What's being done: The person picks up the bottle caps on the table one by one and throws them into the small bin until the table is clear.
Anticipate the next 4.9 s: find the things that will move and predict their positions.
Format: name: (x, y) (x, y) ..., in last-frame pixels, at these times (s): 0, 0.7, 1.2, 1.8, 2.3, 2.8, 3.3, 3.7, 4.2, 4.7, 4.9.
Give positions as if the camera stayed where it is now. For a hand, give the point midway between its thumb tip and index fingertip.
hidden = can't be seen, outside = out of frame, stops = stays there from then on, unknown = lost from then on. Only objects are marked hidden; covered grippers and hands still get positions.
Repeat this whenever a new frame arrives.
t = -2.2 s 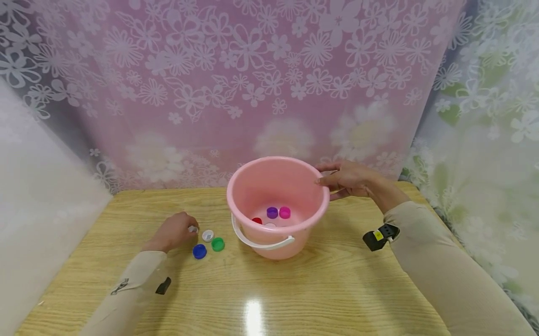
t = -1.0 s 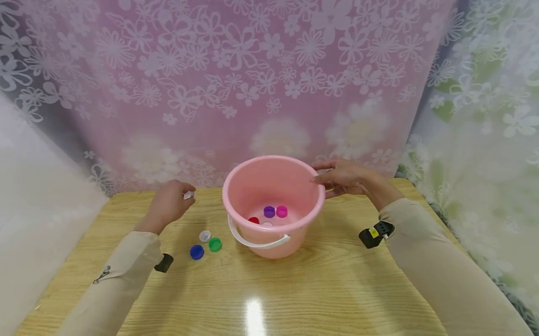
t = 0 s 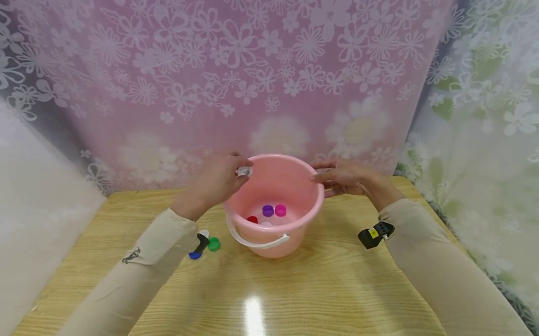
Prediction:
white bottle cap: (243, 172) (262, 187) (263, 192) (258, 213) stops
left hand: (257, 173) (274, 187) (275, 192) (251, 168) (216, 186) (215, 224) (216, 235) stops

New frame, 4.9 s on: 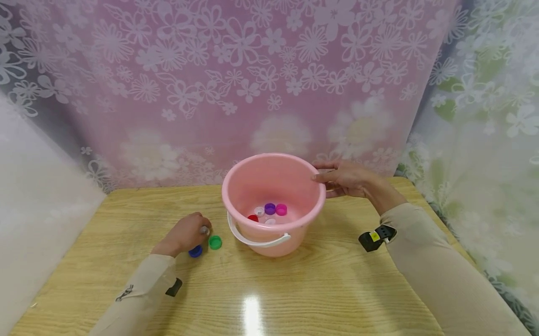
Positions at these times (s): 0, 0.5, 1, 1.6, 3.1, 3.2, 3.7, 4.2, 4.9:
white bottle cap: (204, 230) (194, 216) (196, 184) (242, 165) (258, 210) stops
left hand: (215, 230) (207, 216) (211, 186) (257, 168) (280, 178) (275, 171) (216, 173) (207, 226) (208, 248)

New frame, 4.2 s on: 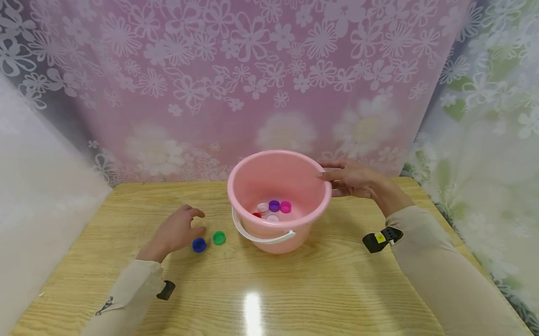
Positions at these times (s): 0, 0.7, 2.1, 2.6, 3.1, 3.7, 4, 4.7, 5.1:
blue bottle cap: (199, 245) (200, 241) (192, 192) (217, 161) (253, 168) (270, 180) (271, 182) (273, 200) (273, 200)
left hand: (212, 222) (212, 244) (207, 194) (232, 163) (268, 171) (282, 182) (284, 184) (278, 177) (232, 155)

